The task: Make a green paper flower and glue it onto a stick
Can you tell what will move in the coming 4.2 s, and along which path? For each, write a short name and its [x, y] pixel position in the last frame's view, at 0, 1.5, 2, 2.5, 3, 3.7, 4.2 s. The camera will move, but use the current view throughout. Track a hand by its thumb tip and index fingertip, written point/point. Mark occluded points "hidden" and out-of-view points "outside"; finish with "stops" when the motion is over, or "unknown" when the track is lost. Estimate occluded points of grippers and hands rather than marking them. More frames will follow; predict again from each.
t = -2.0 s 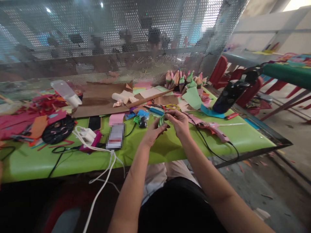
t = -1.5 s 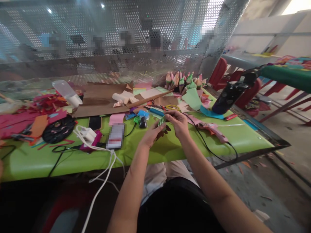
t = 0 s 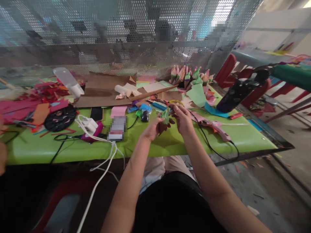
green paper swirl on a brown cone: [165, 120] [169, 115] [165, 113] [165, 113] [165, 112] [166, 114] [169, 114]
pink hot glue gun: [218, 128] [218, 128] [218, 128] [227, 123] [228, 120] [228, 123] [228, 123]
left hand: [166, 118]/[170, 113] [173, 121]/[168, 115] [166, 113]/[164, 109] [165, 112]/[164, 107] [164, 114]/[163, 110] [166, 114]/[165, 111] [173, 121]/[170, 117]
right hand: [173, 106]/[169, 106] [172, 105]/[170, 103] [221, 130]/[225, 122] [225, 127]/[227, 121] [214, 120]/[215, 114] [167, 126]/[168, 121] [168, 126]/[169, 125]

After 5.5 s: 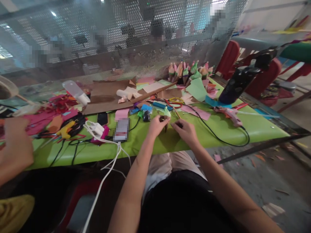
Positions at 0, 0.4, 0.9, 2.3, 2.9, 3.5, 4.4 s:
green paper swirl on a brown cone: [166, 117] [160, 124] stops
small plastic packet of black clay: [147, 116] [147, 115] [147, 114] [147, 107] [150, 110] [157, 115] [156, 113]
left hand: [170, 119]/[168, 120] [158, 117]/[155, 121] [149, 118]/[144, 115] [154, 118]/[155, 111] [158, 118]/[160, 109] [162, 117]/[161, 112] [158, 113]/[158, 111]
right hand: [171, 124]/[174, 128] [173, 122]/[176, 129] [173, 123]/[176, 129] [160, 113]/[161, 115] [159, 112]/[165, 116] [163, 112]/[167, 115] [159, 115]/[161, 107]

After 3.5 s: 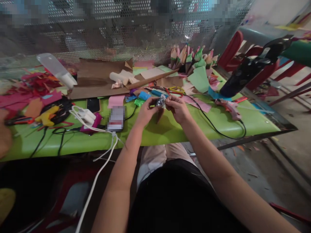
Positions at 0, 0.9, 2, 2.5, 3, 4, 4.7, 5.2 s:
small plastic packet of black clay: [160, 102] [158, 102] [158, 105] [155, 104] [155, 104] [155, 107] stops
left hand: [162, 106]/[160, 101] [158, 101]/[158, 100] [159, 103]/[160, 102] [160, 104]/[158, 103] [160, 104]/[157, 105] [159, 102]/[157, 105] [159, 104]/[156, 105] [158, 102]/[155, 105]
right hand: [164, 100]/[168, 104] [160, 103]/[162, 96] [160, 101]/[160, 100] [159, 104]/[158, 102] [160, 106]/[157, 101] [158, 106]/[155, 103] [160, 107]/[157, 106] [158, 106]/[155, 104]

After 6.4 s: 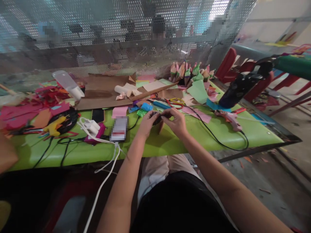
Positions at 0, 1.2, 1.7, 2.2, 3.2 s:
small plastic packet of black clay: [156, 118] [153, 116] [144, 113] [144, 120] hidden
small piece of black clay: hidden [167, 115] [167, 111] [162, 110] [152, 113]
left hand: [161, 113]/[158, 116] [156, 111]/[154, 113] [149, 115]/[145, 110] [166, 112]/[163, 105] [158, 111]/[157, 110]
right hand: [163, 118]/[161, 117] [163, 117]/[167, 115] [168, 112]/[167, 110] [172, 106]/[164, 109] [169, 107]/[163, 111]

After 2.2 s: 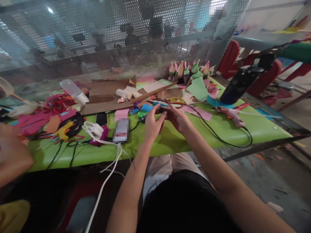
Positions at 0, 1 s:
small piece of black clay: [161, 110] [151, 114]
left hand: [165, 112]/[162, 105] [157, 111]/[156, 111]

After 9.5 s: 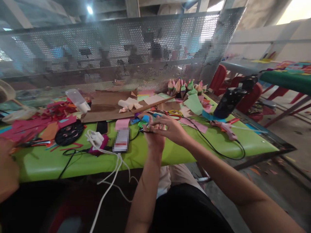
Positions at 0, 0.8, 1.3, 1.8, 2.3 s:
small piece of black clay: hidden [175, 122] [171, 127] [168, 127] [169, 127]
left hand: [144, 123]/[153, 114] [164, 130]/[156, 127] [163, 129]/[156, 124] [167, 131]/[165, 129] [164, 123]/[168, 129]
right hand: [152, 130]/[149, 125] [174, 122]/[175, 123] [171, 128]/[171, 128] stops

